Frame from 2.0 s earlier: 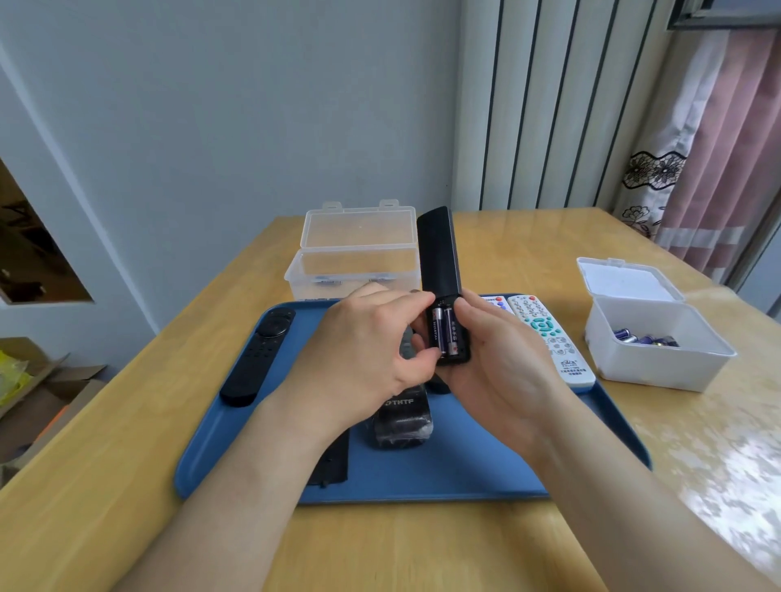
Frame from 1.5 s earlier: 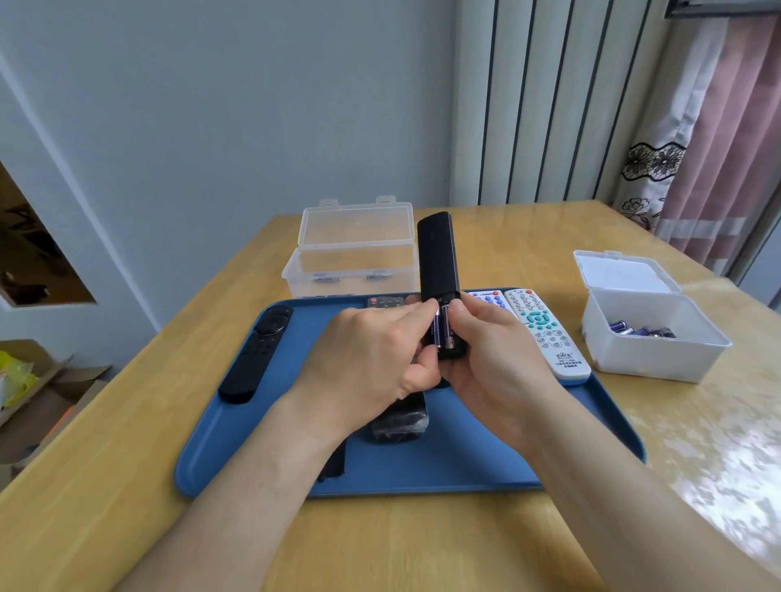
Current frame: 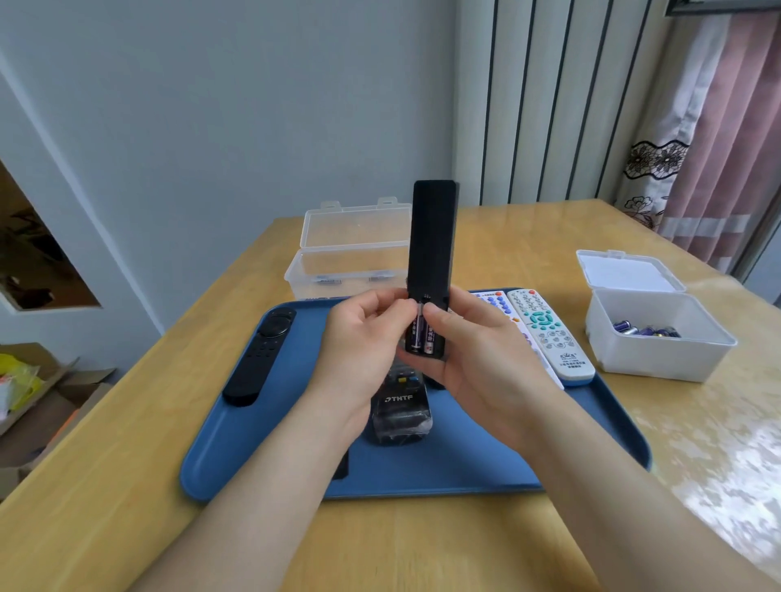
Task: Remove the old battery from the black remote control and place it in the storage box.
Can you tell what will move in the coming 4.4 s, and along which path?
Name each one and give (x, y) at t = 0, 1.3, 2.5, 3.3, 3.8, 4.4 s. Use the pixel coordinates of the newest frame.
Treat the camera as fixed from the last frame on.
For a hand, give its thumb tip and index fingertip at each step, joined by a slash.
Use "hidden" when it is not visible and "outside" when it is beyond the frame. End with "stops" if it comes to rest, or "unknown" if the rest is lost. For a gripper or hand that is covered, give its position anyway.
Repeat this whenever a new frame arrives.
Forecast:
slim black remote control: (431, 269) (469, 257) (405, 275) (460, 260) (482, 265) (475, 264)
purple AAA battery: (417, 328) (431, 320) (456, 321) hidden hidden hidden
purple AAA battery: (430, 336) (458, 296) (432, 294) (442, 312) hidden hidden
left hand: (414, 305)/(429, 299) (414, 303)/(419, 268) (432, 295)/(412, 291) (450, 319)/(446, 299) (457, 325)/(454, 306) (459, 325)/(457, 309)
right hand: (422, 308)/(395, 288) (437, 306)/(425, 285) (445, 283)/(416, 268) (438, 311)/(427, 264) (451, 308)/(434, 275) (456, 308)/(436, 282)

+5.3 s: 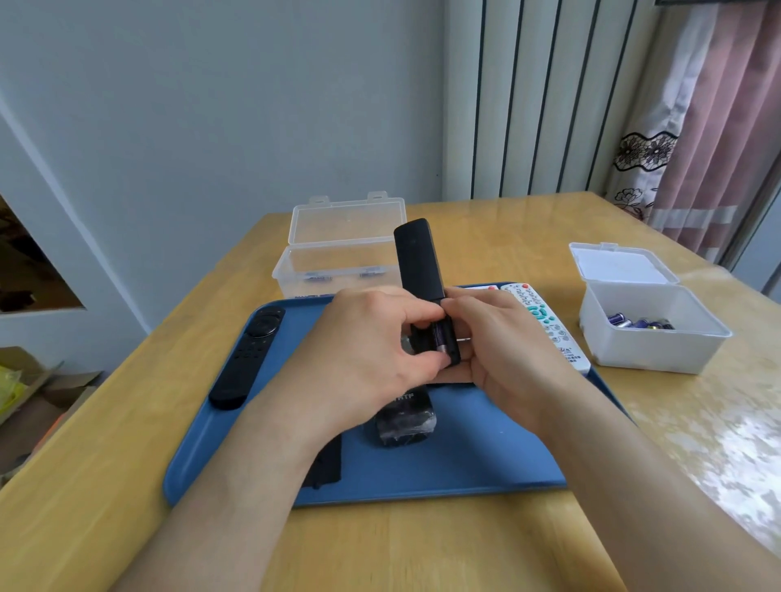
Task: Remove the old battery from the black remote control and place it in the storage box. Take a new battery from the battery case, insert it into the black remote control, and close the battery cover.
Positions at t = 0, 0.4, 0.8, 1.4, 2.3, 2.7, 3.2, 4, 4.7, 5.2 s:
slim black remote control: (426, 290) (425, 293) (423, 291) (427, 291) (438, 274) (478, 269) (503, 269) (448, 239) (438, 255) (438, 255)
purple AAA battery: (439, 334) (436, 337) (437, 340) (441, 326) (443, 317) (454, 291) hidden hidden hidden hidden
left hand: (448, 355)/(456, 315) (439, 350)/(448, 311) (442, 350)/(446, 319) (431, 329)/(434, 327) (435, 286)/(440, 290) (461, 256)/(468, 288) (648, 309)/(676, 320) (359, 257)/(361, 278) (366, 260)/(337, 296) (361, 256)/(328, 296)
right hand: (440, 311)/(407, 316) (437, 311)/(405, 319) (439, 313)/(405, 316) (442, 315)/(415, 320) (437, 311)/(417, 298) (493, 297)/(469, 279) (510, 316)/(508, 278) (459, 264)/(444, 242) (452, 274)/(438, 249) (452, 276)/(439, 251)

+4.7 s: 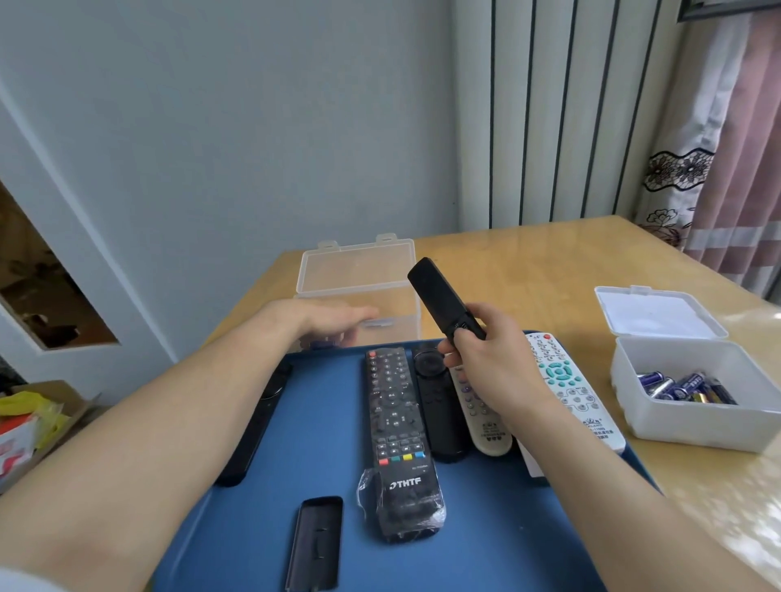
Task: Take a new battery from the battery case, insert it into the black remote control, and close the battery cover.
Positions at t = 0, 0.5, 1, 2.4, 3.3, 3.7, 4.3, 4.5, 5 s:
slim black remote control: (448, 310) (448, 309) (452, 297) (372, 324) (408, 357) (417, 352) (417, 354) (401, 355) (409, 338)
purple AAA battery: hidden hidden hidden (350, 350) (391, 370) (406, 375) (422, 400) (413, 405) (415, 395)
left hand: (376, 308)/(347, 346) (370, 306)/(338, 347) (353, 258)/(357, 262) (357, 353)/(347, 321) (378, 359)/(378, 347) (419, 402)/(414, 336) (402, 378)/(422, 382) (397, 379)/(416, 384) (418, 387)/(413, 353)
right hand: (463, 330)/(447, 304) (464, 331)/(449, 304) (452, 325)/(449, 296) (348, 371)/(357, 335) (393, 374)/(382, 363) (404, 381)/(395, 357) (436, 345)/(410, 370) (419, 353)/(399, 374) (423, 353)/(385, 349)

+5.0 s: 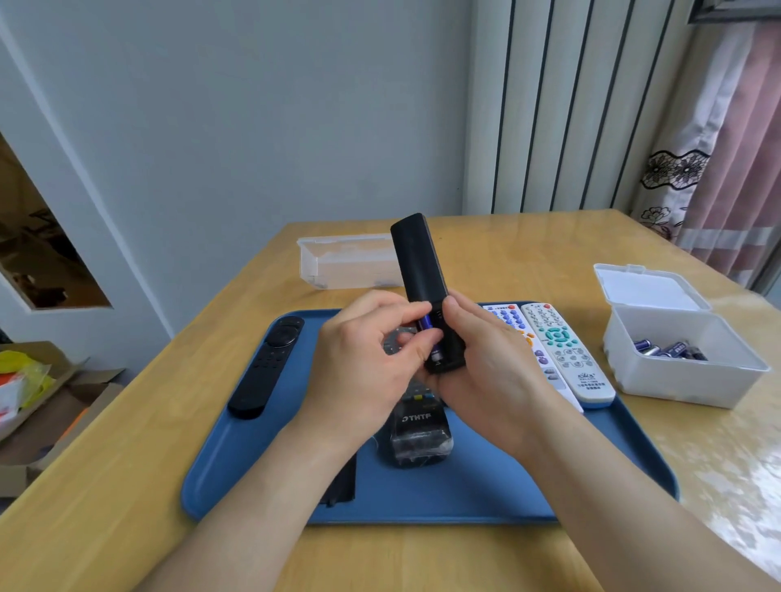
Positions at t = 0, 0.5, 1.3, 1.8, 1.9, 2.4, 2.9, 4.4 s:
slim black remote control: (426, 288) (448, 278) (437, 310) (423, 315) (423, 309) (427, 307) (439, 296) (420, 308)
purple AAA battery: (431, 338) (433, 337) (437, 336) (425, 337) (431, 334) (437, 341) (440, 346) (418, 352)
purple AAA battery: hidden hidden (383, 357) (384, 325) (397, 320) (405, 333) (451, 339) (430, 352)
left hand: (433, 331)/(431, 300) (433, 332)/(452, 298) (379, 354)/(377, 279) (408, 330)/(411, 293) (424, 329)/(410, 309) (419, 340)/(418, 320) (467, 347)/(453, 316) (400, 350)/(386, 305)
right hand: (439, 302)/(402, 298) (451, 290)/(422, 283) (423, 336)/(409, 312) (401, 347)/(388, 320) (408, 350)/(395, 319) (428, 318)/(413, 316) (467, 271)/(411, 293) (417, 351)/(395, 321)

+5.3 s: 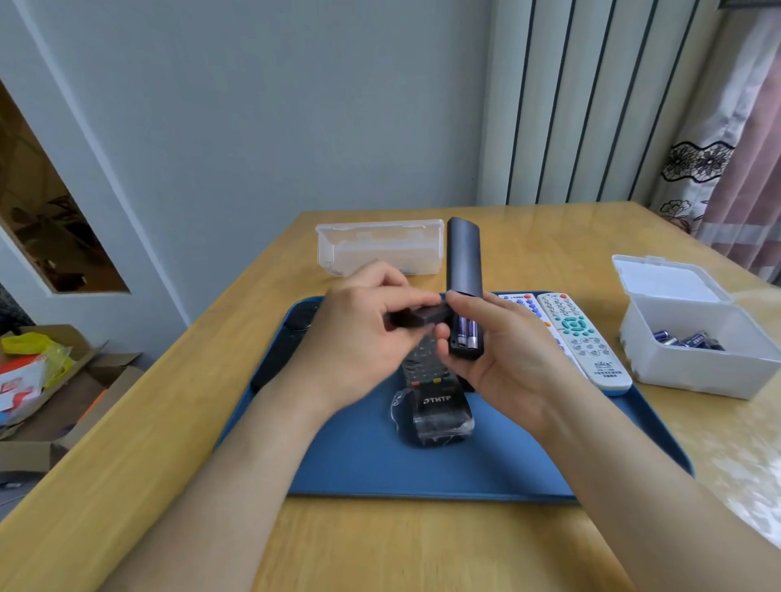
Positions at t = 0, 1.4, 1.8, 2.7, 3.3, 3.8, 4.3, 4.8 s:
slim black remote control: (465, 287) (477, 272) (466, 272) (466, 257) (454, 253) (474, 277) (475, 282) (477, 287)
black battery cover: (419, 316) (472, 311) (461, 313) (464, 293) (452, 286) (470, 324) (472, 324) (476, 330)
left hand: (434, 323)/(441, 289) (476, 332)/(468, 303) (465, 348)/(464, 305) (476, 321)/(457, 266) (470, 318)/(446, 264) (484, 354)/(465, 298) (477, 358)/(469, 298) (485, 366)/(475, 303)
right hand: (440, 297)/(436, 294) (504, 253)/(447, 271) (487, 261)/(435, 271) (475, 261)/(437, 264) (461, 272)/(433, 258) (484, 276)/(434, 284) (486, 277)/(442, 284) (486, 280)/(446, 284)

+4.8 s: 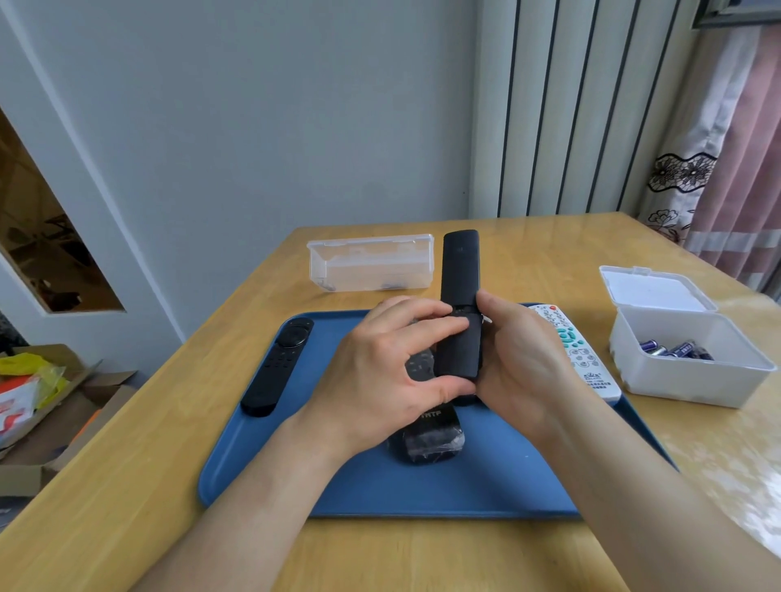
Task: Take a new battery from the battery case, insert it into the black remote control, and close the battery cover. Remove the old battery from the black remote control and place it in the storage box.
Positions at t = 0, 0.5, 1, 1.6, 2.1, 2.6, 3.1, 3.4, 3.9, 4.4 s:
slim black remote control: (460, 304) (456, 301) (467, 288) (461, 289) (446, 287) (399, 291) (342, 369) (369, 366) stops
black battery cover: (459, 347) (456, 344) (457, 328) (452, 333) (443, 334) hidden hidden hidden hidden hidden
black remote with round pad: (276, 366) (276, 366) (276, 366) (276, 366) (276, 366) (276, 366) (276, 366) (276, 366) (257, 333) (310, 279)
left hand: (473, 381)/(462, 318) (467, 375)/(452, 316) (464, 355)/(446, 304) (451, 366)/(448, 306) (447, 378)/(441, 296) (411, 323)/(435, 324) (340, 350)/(337, 344) (365, 354)/(360, 328) (272, 356)/(267, 360) (337, 285)/(343, 284)
right hand: (473, 295)/(434, 300) (469, 293)/(428, 297) (481, 283)/(437, 285) (468, 292)/(426, 288) (452, 294)/(416, 296) (394, 340)/(408, 262) (375, 406)/(385, 350) (378, 391)/(386, 368) (358, 376)/(361, 344) (397, 320)/(385, 303)

